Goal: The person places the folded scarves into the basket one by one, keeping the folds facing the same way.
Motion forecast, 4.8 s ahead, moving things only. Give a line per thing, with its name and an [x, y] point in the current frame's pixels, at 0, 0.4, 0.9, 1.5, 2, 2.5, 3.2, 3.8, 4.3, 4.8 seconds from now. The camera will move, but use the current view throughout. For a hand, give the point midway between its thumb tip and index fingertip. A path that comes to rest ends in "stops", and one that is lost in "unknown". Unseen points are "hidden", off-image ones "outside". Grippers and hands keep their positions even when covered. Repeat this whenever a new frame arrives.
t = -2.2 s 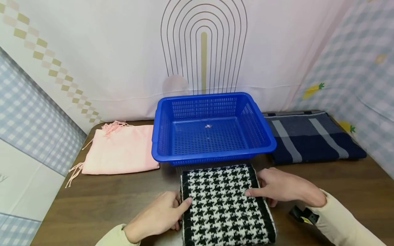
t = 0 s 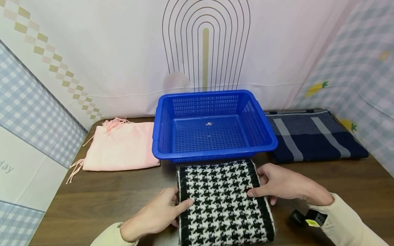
black and white houndstooth scarf: [223, 201] [225, 202] [225, 201] [226, 201] [226, 201] [226, 201] [223, 191] stops
left hand: [194, 199] [195, 199] [194, 199] [193, 197] [193, 196] [193, 192] [190, 186] [190, 186] [190, 191] [190, 193]
right hand: [257, 188] [261, 186] [264, 186] [269, 184] [267, 185] [254, 179] [258, 164] [257, 165] [259, 164] [254, 169]

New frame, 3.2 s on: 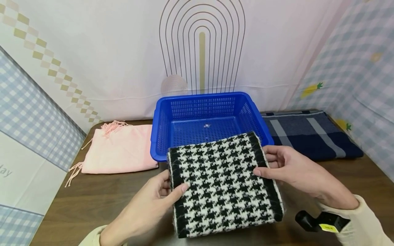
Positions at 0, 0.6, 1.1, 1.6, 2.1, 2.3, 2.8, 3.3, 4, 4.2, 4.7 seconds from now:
left hand: [188, 179] [188, 178] [188, 184] [189, 186] [188, 184] [188, 185] [188, 187] [187, 184] [184, 180] [184, 179] [181, 178]

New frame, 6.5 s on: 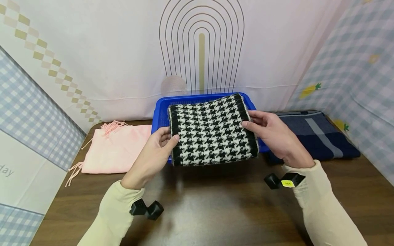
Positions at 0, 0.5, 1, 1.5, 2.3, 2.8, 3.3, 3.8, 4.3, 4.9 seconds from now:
right hand: [245, 115] [245, 116] [247, 115] [248, 115] [249, 118] [249, 119] [250, 118] [246, 121] [240, 132] [241, 133]

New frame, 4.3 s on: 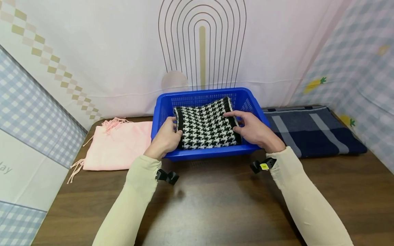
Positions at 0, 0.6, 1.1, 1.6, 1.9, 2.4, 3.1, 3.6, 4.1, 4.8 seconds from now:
left hand: [180, 122] [180, 123] [181, 123] [182, 124] [183, 125] [184, 130] [184, 126] [186, 124] [191, 128] [188, 125]

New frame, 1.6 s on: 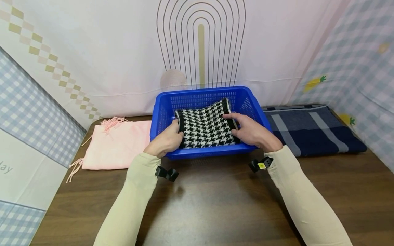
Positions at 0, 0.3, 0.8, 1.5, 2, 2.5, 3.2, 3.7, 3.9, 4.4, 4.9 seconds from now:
left hand: [181, 123] [182, 124] [184, 129] [183, 125] [186, 123] [191, 127] [188, 124] [186, 120] [188, 119] [192, 120] [197, 116]
right hand: [229, 123] [228, 123] [228, 124] [229, 124] [231, 120] [229, 125] [229, 124] [230, 121] [231, 120] [234, 117] [245, 114]

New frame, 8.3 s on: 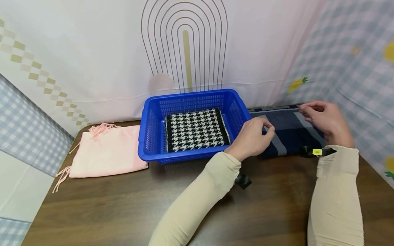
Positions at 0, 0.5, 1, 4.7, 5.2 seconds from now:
left hand: [276, 128] [284, 129] [290, 137] [269, 136] unknown
right hand: [300, 106] [305, 106] [310, 109] [329, 130] [331, 126]

